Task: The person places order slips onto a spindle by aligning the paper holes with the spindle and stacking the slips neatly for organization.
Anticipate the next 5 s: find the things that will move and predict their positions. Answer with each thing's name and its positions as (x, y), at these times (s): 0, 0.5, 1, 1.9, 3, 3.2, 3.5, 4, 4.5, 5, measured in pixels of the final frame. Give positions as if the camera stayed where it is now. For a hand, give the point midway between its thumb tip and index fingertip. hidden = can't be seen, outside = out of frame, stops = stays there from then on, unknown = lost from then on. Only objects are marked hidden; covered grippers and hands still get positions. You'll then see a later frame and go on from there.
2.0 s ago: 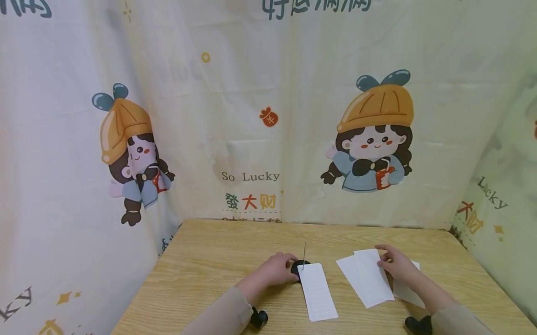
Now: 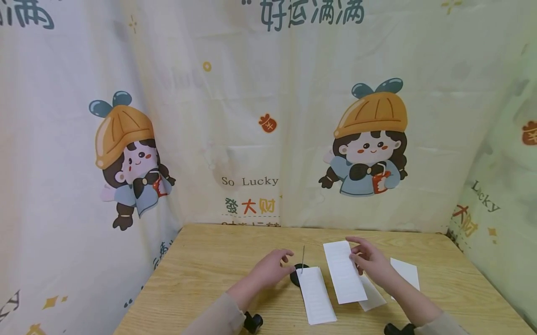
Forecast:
white order slip: (344, 272) (331, 270) (320, 266) (318, 268) (318, 268) (317, 267) (316, 267) (315, 267) (315, 268) (316, 276)
left hand: (294, 265) (295, 255) (299, 251) (306, 246) (304, 246) (305, 247) (304, 246) (301, 244) (301, 245) (301, 254)
right hand: (349, 249) (336, 247) (326, 245) (324, 247) (323, 246) (323, 246) (322, 246) (322, 246) (322, 247) (320, 255)

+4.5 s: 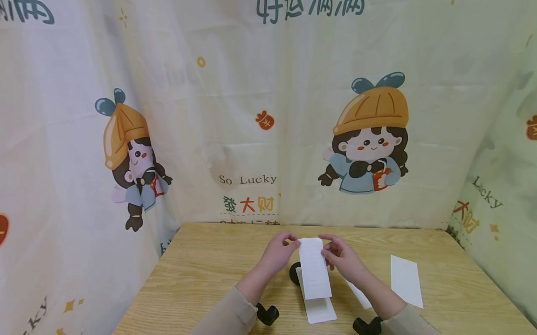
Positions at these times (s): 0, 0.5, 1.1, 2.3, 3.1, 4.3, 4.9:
white order slip: (315, 268) (315, 276) (316, 284) (317, 292) stops
left hand: (300, 245) (300, 253) (299, 262) (298, 272) (297, 275) stops
right hand: (321, 246) (320, 254) (319, 264) (318, 270) (319, 273) (353, 267) (352, 268)

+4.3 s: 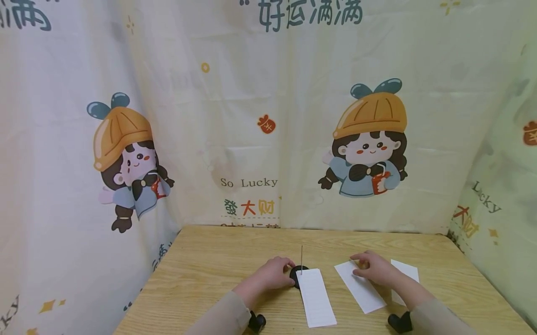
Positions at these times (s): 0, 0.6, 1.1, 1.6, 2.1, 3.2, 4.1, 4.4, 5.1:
white order slip: (360, 286) (360, 284) (359, 285) (363, 300) (363, 302) (351, 290) (345, 280) (344, 280) (340, 274)
right hand: (353, 270) (352, 271) (354, 274) (350, 278) (353, 286) (352, 274) (351, 260) (350, 259) (344, 251)

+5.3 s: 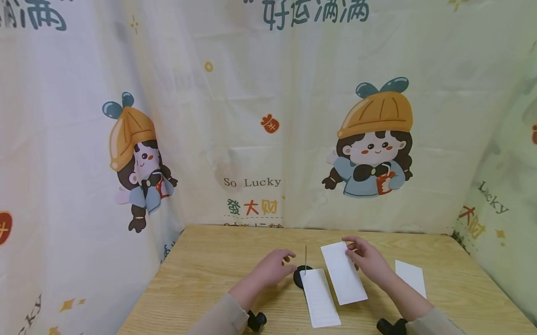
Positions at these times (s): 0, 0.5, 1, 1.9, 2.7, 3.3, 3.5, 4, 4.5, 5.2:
white order slip: (344, 273) (334, 267) (326, 268) (321, 269) (320, 270) (319, 269) (319, 270) (319, 271) (320, 277) (320, 289)
left hand: (296, 266) (301, 255) (304, 247) (307, 249) (308, 247) (304, 248) (303, 248) (304, 250) (303, 256) (303, 269)
right hand: (345, 248) (338, 242) (330, 243) (325, 244) (325, 245) (324, 245) (325, 246) (324, 247) (323, 253) (322, 266)

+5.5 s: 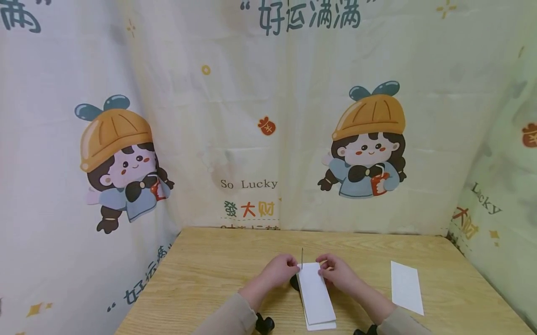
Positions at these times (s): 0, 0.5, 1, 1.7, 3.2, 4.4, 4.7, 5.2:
right hand: (318, 271) (318, 275) (319, 278) (320, 278) (397, 274) (411, 277) stops

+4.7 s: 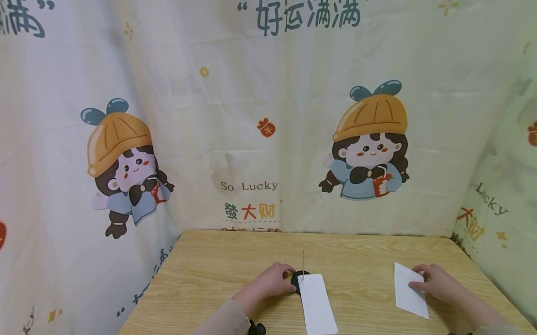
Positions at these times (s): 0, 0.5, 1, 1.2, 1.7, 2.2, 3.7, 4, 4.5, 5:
white order slip: (410, 289) (412, 289) (406, 287) (402, 283) (392, 282) (376, 280) (323, 278) (319, 277) stops
left hand: (296, 285) (296, 286) (296, 286) (296, 286) (296, 286) (296, 286) (301, 259) (302, 253) stops
right hand: (414, 282) (415, 281) (416, 271) (414, 268) (401, 265) (382, 261) (327, 255) (323, 255) stops

